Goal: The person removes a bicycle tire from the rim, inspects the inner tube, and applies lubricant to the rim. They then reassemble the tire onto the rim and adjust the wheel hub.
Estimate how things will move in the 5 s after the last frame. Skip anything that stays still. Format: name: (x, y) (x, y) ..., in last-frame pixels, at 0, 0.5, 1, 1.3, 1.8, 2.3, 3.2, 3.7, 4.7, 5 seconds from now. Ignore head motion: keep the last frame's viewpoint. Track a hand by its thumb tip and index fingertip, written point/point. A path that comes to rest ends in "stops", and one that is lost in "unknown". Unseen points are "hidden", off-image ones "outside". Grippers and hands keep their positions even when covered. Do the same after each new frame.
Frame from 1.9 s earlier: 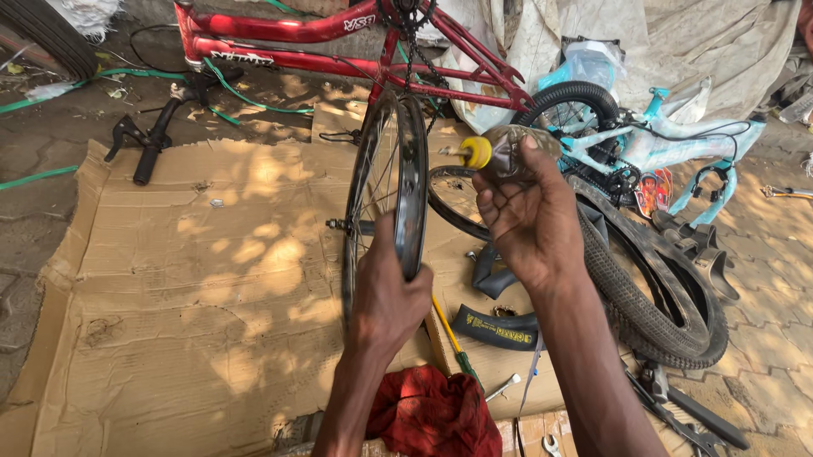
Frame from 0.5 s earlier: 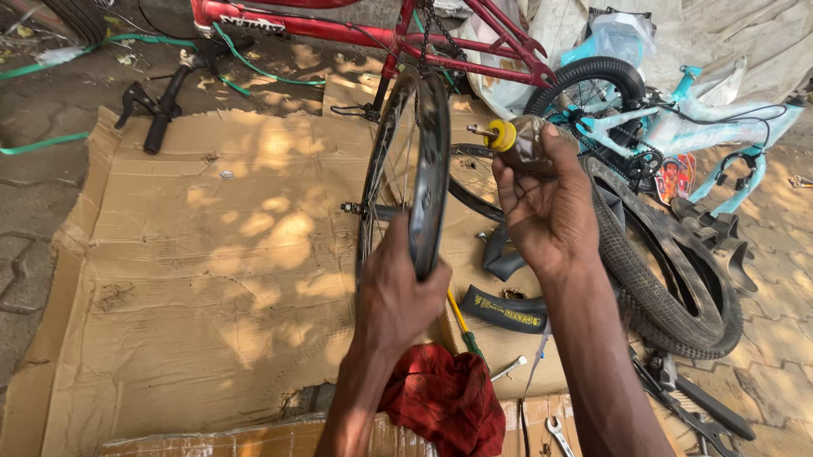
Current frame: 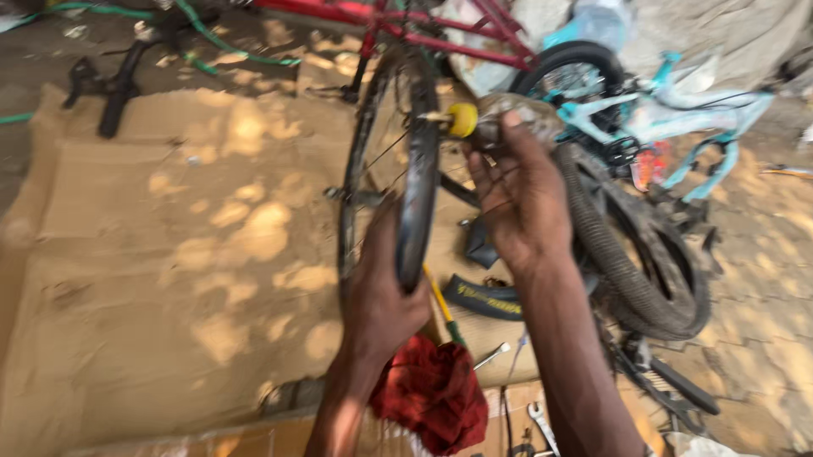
black spoked bicycle wheel without tire: (391, 184) (384, 172) (309, 147) (201, 135) (199, 103) (315, 169) (342, 169) (337, 170) (326, 165) (327, 167)
plastic oil bottle with yellow nozzle cap: (506, 123) (506, 111) (504, 139) (500, 137) (505, 155) (499, 135) (476, 45) (473, 47) (464, 71) (468, 74)
left hand: (423, 259)/(385, 179) (424, 230)/(382, 150) (307, 238)/(285, 152) (190, 202)/(148, 121) (187, 131)/(64, 40) (372, 172)/(313, 124) (407, 187)/(354, 118) (402, 183)/(341, 113) (393, 164)/(333, 98) (409, 146)/(336, 87)
right hand: (513, 118)/(504, 113) (490, 113)/(532, 93) (532, 128)/(504, 127) (530, 130)/(489, 129) (535, 147)/(487, 145) (506, 134)/(491, 125) (434, 77)/(522, 13) (429, 80)/(525, 12) (421, 105)/(516, 26) (436, 99)/(519, 50)

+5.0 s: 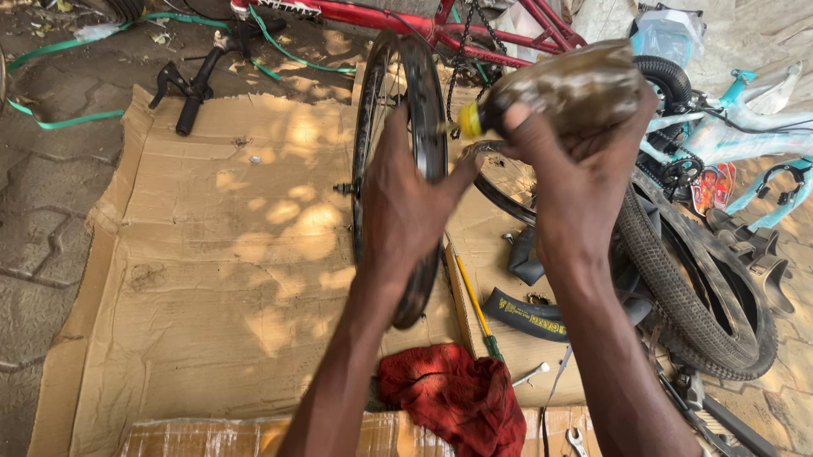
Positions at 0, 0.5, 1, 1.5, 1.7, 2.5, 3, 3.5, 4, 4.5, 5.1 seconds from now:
black spoked bicycle wheel without tire: (400, 175) (416, 148) (419, 173) (419, 176) (420, 173) (435, 164) (438, 193) (435, 188) (430, 186) stops
plastic oil bottle with yellow nozzle cap: (555, 94) (586, 79) (565, 33) (553, 26) (575, 57) (560, 107) (611, 77) (584, 22) (564, 12) (573, 25) (577, 60)
left hand: (483, 160)/(416, 101) (434, 229)/(410, 163) (449, 215)/(412, 161) (456, 211)/(426, 161) (462, 208)/(433, 161) (457, 231)/(415, 164) (469, 236)/(444, 198) (473, 234)/(446, 182) (474, 236)/(443, 181) (470, 229)/(439, 176) (470, 223)/(440, 173)
right hand: (522, 117)/(608, 71) (583, 79)/(590, 67) (520, 56)/outside (504, 61)/outside (528, 79)/(626, 23) (582, 89)/(563, 94) (593, 74)/(640, 65) (546, 41)/outside (524, 38)/outside (525, 60)/outside (527, 96)/(642, 14)

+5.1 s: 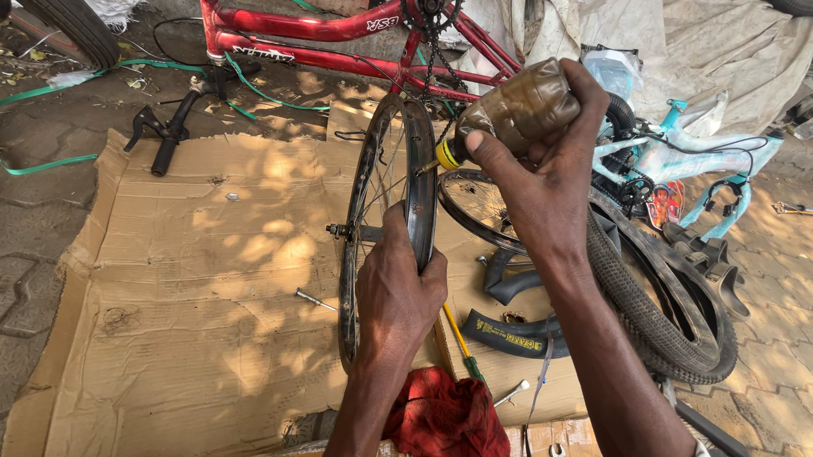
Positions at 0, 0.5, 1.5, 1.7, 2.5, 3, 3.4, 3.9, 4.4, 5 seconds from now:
black spoked bicycle wheel without tire: (390, 222) (392, 223) (381, 204) (381, 211) (378, 241) (378, 230) (380, 235) (375, 235) (372, 226) (370, 222)
plastic oil bottle with yellow nozzle cap: (514, 112) (519, 113) (528, 157) (513, 156) (492, 136) (522, 132) (525, 133) (494, 118) (498, 127) (503, 124)
left hand: (435, 257)/(405, 211) (434, 257)/(404, 208) (425, 237)/(373, 178) (408, 287)/(385, 213) (418, 251)/(401, 210) (449, 218)/(368, 154) (418, 278)/(392, 204) (417, 256)/(393, 192) (417, 236)/(401, 193) (429, 217)/(397, 182)
right hand: (475, 142)/(564, 74) (479, 150)/(571, 75) (526, 148)/(523, 143) (526, 155)/(513, 152) (463, 167)/(534, 100) (507, 142)/(541, 120) (512, 141)/(541, 121) (467, 144)/(539, 93) (468, 147)/(531, 103) (484, 145)/(538, 108)

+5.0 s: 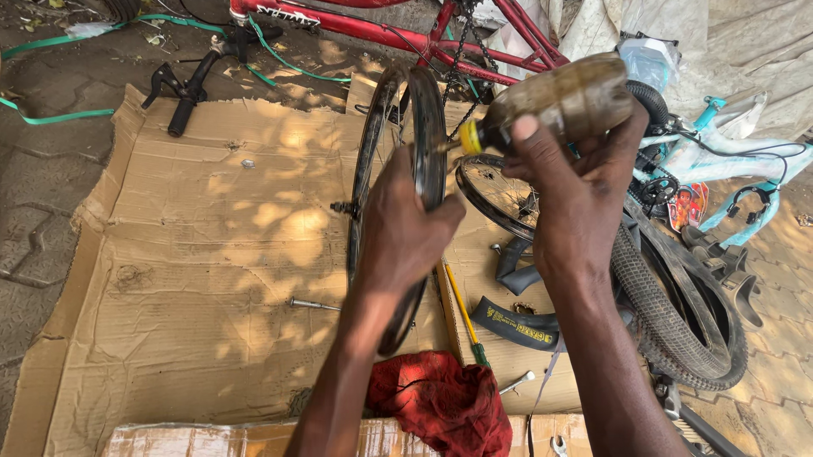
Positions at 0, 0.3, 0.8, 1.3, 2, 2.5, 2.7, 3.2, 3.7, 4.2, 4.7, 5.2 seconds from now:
black spoked bicycle wheel without tire: (396, 201) (395, 186) (396, 210) (395, 207) (394, 207) (394, 199) (398, 195) (395, 217) (396, 215) (396, 214) (394, 213) (400, 183)
plastic oil bottle with yellow nozzle cap: (550, 105) (577, 115) (549, 100) (533, 84) (527, 111) (550, 104) (564, 117) (541, 105) (533, 93) (533, 111) (523, 119) (564, 108)
left hand: (459, 200)/(426, 162) (436, 238)/(394, 160) (432, 245)/(407, 176) (432, 241)/(407, 173) (437, 234)/(409, 170) (473, 207)/(399, 144) (448, 252)/(404, 175) (434, 238)/(411, 200) (442, 238)/(418, 203) (439, 230)/(417, 204) (446, 219)/(415, 185) (438, 235)/(412, 163)
right hand: (529, 126)/(589, 91) (569, 116)/(590, 103) (521, 118)/(601, 72) (497, 111)/(586, 61) (498, 136)/(576, 78) (526, 120)/(584, 90) (559, 120)/(583, 103) (512, 128)/(585, 82) (497, 122)/(586, 63) (497, 143)/(593, 72) (496, 149)/(579, 88) (558, 115)/(593, 93)

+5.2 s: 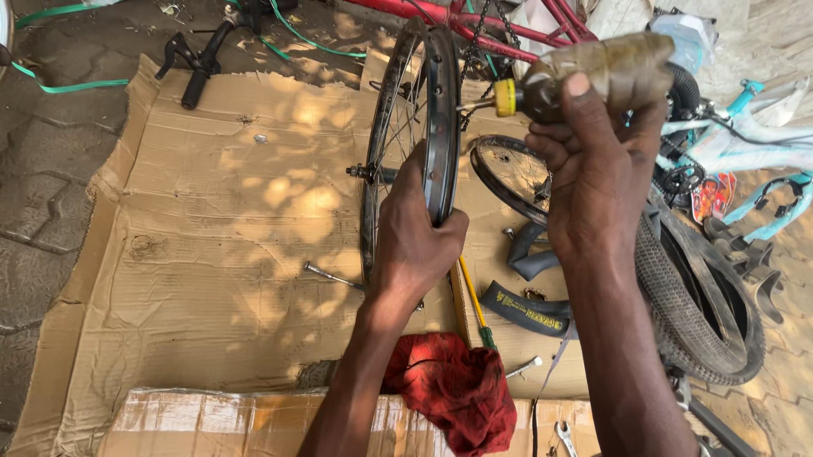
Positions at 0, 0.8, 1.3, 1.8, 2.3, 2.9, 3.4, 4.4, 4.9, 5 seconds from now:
black spoked bicycle wheel without tire: (412, 159) (411, 165) (408, 162) (410, 158) (414, 151) (411, 168) (411, 167) (406, 159) (407, 172) (406, 174)
plastic oil bottle with yellow nozzle cap: (588, 80) (553, 76) (558, 85) (542, 99) (590, 103) (565, 79) (544, 67) (559, 92) (569, 84) (563, 80)
left hand: (449, 213)/(425, 139) (449, 209)/(427, 138) (447, 202)/(428, 138) (450, 196)/(429, 132) (470, 189)/(426, 118) (449, 211)/(427, 156) (449, 212)/(427, 152) (470, 179)/(428, 129) (447, 221)/(416, 161) (449, 215)/(414, 154)
right hand: (582, 86)/(619, 66) (513, 103)/(616, 40) (517, 114)/(616, 53) (508, 128)/(605, 62) (568, 110)/(618, 87) (536, 99)/(616, 58) (512, 96)/(611, 36) (539, 107)/(597, 78) (550, 96)/(605, 71) (538, 97)/(614, 59)

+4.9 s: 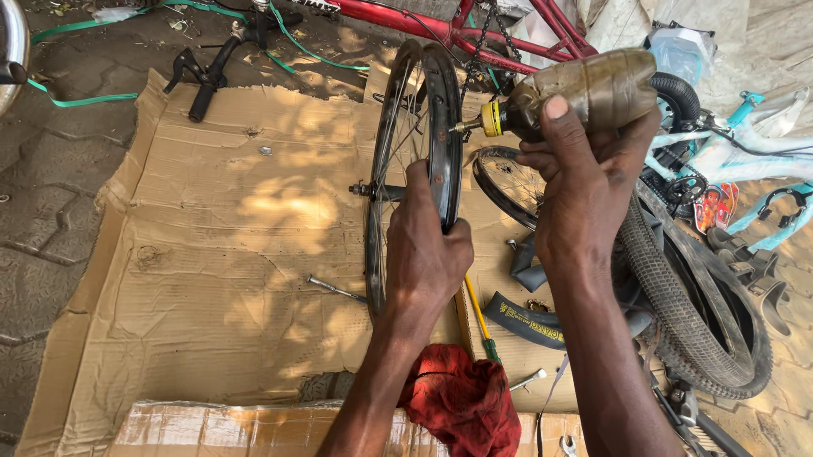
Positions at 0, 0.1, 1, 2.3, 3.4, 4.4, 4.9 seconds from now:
plastic oil bottle with yellow nozzle cap: (574, 96) (569, 93) (552, 103) (588, 95) (556, 69) (562, 101) (556, 98)
left hand: (453, 229)/(422, 170) (455, 223)/(421, 163) (455, 203)/(433, 165) (444, 243)/(411, 165) (450, 238)/(416, 158) (448, 231)/(415, 155) (445, 219)/(418, 144)
right hand: (556, 108)/(610, 84) (544, 109)/(619, 73) (517, 133)/(618, 69) (574, 100)/(620, 80) (525, 90)/(629, 43) (520, 132)/(629, 70) (514, 129)/(623, 78)

